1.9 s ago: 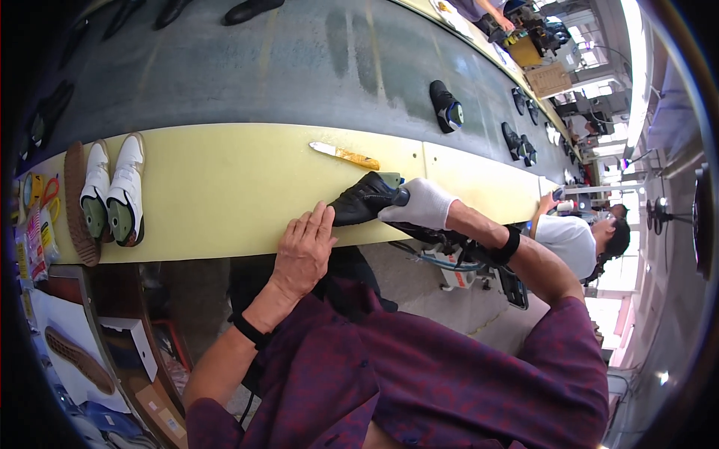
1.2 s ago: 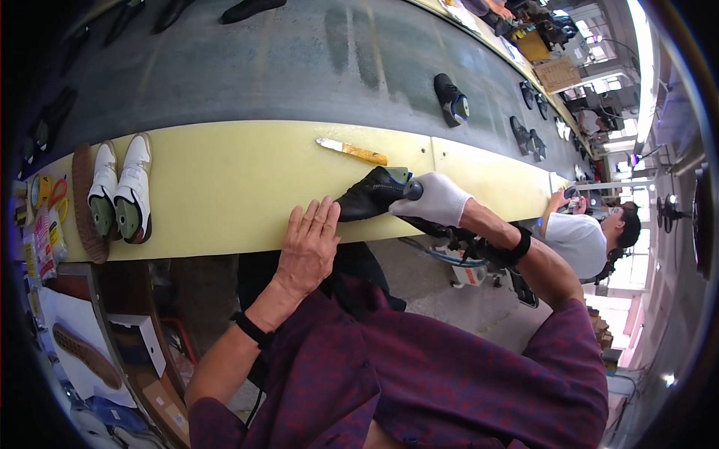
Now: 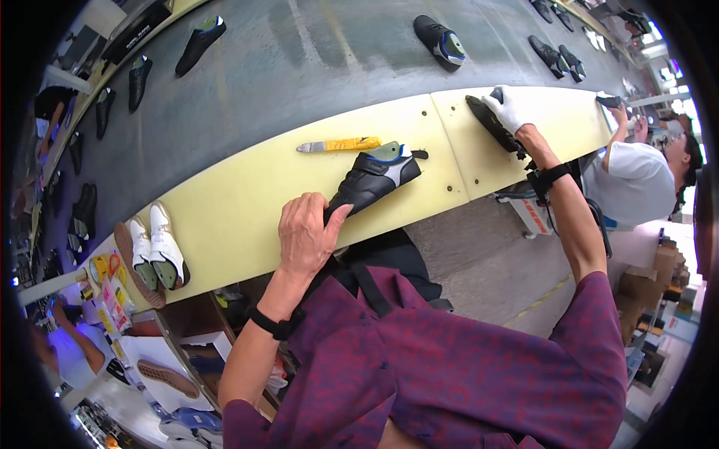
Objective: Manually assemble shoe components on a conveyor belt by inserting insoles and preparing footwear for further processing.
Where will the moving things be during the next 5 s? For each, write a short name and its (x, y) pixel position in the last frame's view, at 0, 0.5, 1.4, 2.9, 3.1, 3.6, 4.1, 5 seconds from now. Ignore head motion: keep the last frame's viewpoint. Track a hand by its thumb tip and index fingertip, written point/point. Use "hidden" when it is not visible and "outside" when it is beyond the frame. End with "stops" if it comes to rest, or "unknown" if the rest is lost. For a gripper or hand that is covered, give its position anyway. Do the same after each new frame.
black shoe with green last: (373, 180) (390, 171) (386, 184) (367, 198) (388, 189) (387, 180) (401, 189) (369, 213)
left hand: (346, 210)/(323, 208) (373, 202)/(346, 184) (359, 190)/(350, 173) (380, 184)/(366, 180) (388, 180)/(385, 169) (372, 180)/(365, 178) (376, 206)/(360, 179) (346, 230)/(350, 195)
right hand: (482, 98)/(490, 98) (385, 198)/(396, 141) (367, 184)/(399, 141) (400, 187)/(400, 177) (409, 174)/(407, 164) (393, 190)/(394, 183) (404, 210)/(396, 187) (350, 232)/(350, 194)

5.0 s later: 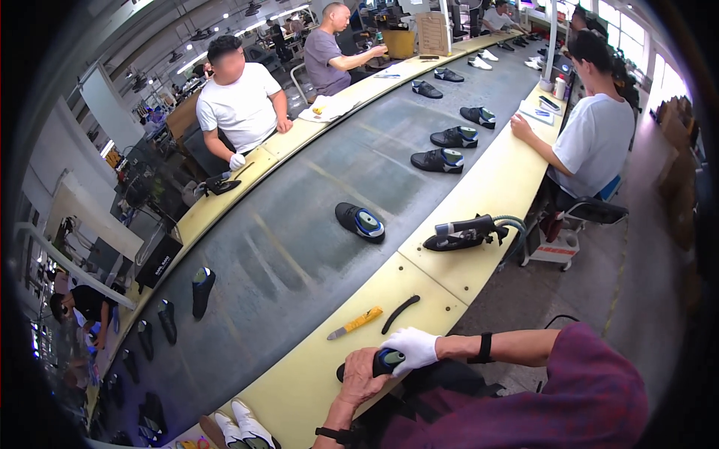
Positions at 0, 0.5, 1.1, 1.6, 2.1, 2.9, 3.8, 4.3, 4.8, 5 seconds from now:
black shoe with green last: (380, 361) (364, 370) (316, 377) (294, 374) (224, 339) (200, 351) stops
left hand: (389, 375)/(379, 351) (375, 384)/(350, 354) (357, 388)/(330, 377) (335, 380)/(308, 375) (243, 354)/(223, 353) (318, 360)/(297, 350) stops
right hand: (393, 375)/(381, 350) (377, 382)/(369, 352) (356, 394)/(353, 364) (384, 366)/(378, 354) (414, 330)/(411, 320) (373, 204)/(381, 172) (375, 365)/(385, 361) stops

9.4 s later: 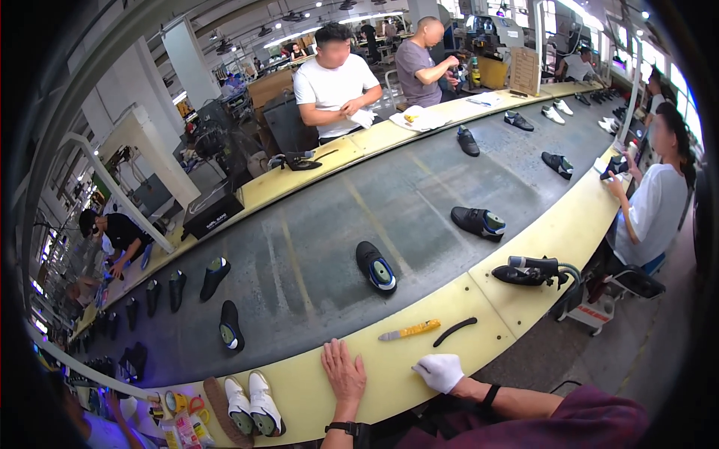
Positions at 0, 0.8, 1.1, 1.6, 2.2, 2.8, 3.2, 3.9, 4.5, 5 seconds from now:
black shoe with green last: (376, 267) (376, 267) (376, 267) (376, 267) (376, 267) (376, 267) (376, 267) (327, 266) (330, 278) (414, 366)
left hand: (358, 358)/(340, 343) (355, 358)/(339, 343) (355, 359)/(340, 343) (355, 358)/(339, 343) (355, 358)/(339, 343) (355, 358)/(339, 344) (354, 358)/(339, 343) (359, 361)/(342, 345) (359, 360)/(342, 345) (385, 364)/(376, 349)
right hand: (413, 368)/(421, 369) (412, 368)/(421, 369) (412, 368)/(421, 370) (412, 368)/(421, 368) (412, 368)/(421, 370) (412, 368)/(420, 370) (410, 369)/(421, 370) (342, 299)/(360, 283) (342, 286)/(348, 294) (397, 366)/(395, 372)

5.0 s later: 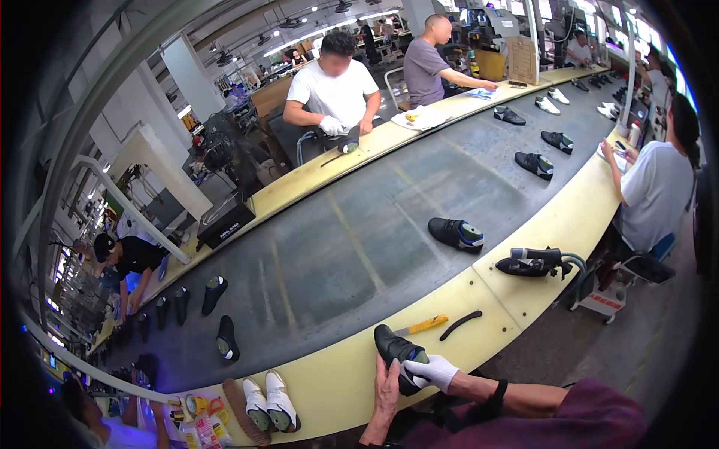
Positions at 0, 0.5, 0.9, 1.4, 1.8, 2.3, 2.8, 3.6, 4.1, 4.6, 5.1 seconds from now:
black shoe with green last: (400, 357) (411, 364) (408, 344) (409, 350) (406, 370) (374, 349) (410, 374) (347, 326) (291, 295) (280, 312) (280, 312)
left hand: (393, 360)/(385, 346) (405, 368)/(401, 359) (396, 351)/(398, 337) (386, 362)/(392, 348) (372, 367)/(399, 357) (352, 347)/(394, 329) (384, 373)/(405, 366) (326, 339)/(332, 340) (300, 325)/(282, 321) (370, 358)/(351, 343) (373, 358)/(353, 343)
right hand: (405, 362)/(404, 367) (411, 378)/(422, 358) (424, 361)/(428, 338) (424, 366)/(421, 342) (427, 365)/(422, 351) (437, 355)/(428, 347) (412, 386)/(411, 369) (450, 349)/(450, 344) (448, 356)/(447, 355) (445, 352)/(447, 351) (445, 350)/(448, 351)

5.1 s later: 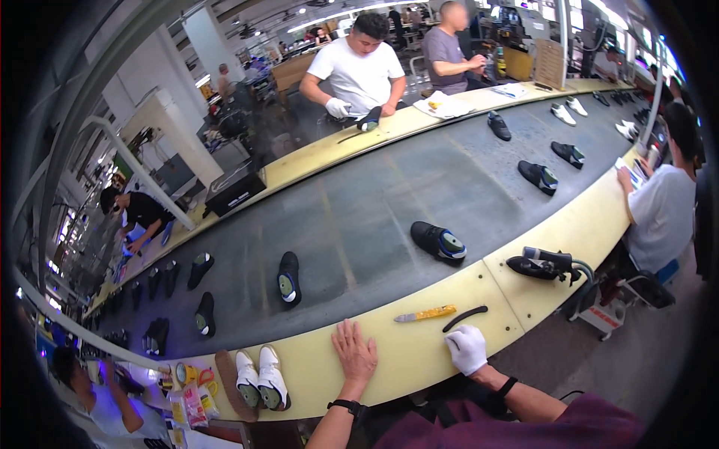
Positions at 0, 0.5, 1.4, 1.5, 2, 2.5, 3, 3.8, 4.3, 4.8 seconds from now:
left hand: (371, 341)/(353, 324) (370, 341)/(351, 324) (370, 341)/(352, 324) (370, 340)/(352, 324) (371, 340)/(353, 323) (369, 341)/(352, 324) (366, 339)/(350, 324) (167, 338)/(199, 251) (160, 347)/(171, 289) (184, 317)/(207, 274)

